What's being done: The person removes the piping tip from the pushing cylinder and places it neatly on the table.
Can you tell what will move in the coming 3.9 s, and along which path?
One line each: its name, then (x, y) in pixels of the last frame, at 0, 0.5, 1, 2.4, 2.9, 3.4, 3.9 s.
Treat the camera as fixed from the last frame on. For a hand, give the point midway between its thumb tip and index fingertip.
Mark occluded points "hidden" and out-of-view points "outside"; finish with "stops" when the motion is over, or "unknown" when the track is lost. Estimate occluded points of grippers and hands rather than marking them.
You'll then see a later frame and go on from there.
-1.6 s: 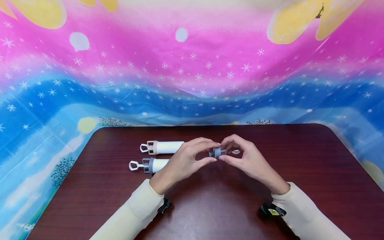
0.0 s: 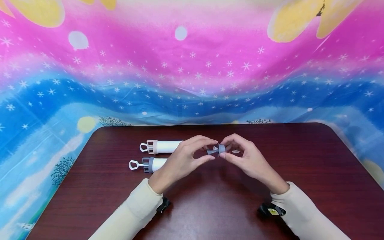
gray piping tip: (212, 152) (212, 151) (213, 152) (222, 163) (222, 166) stops
gray coupler ring: (221, 150) (225, 148) (229, 148) (238, 159) (239, 163) stops
left hand: (218, 151) (216, 151) (217, 153) (223, 164) (223, 167) stops
right hand: (223, 150) (227, 149) (231, 148) (240, 158) (242, 162) (241, 165) (242, 167)

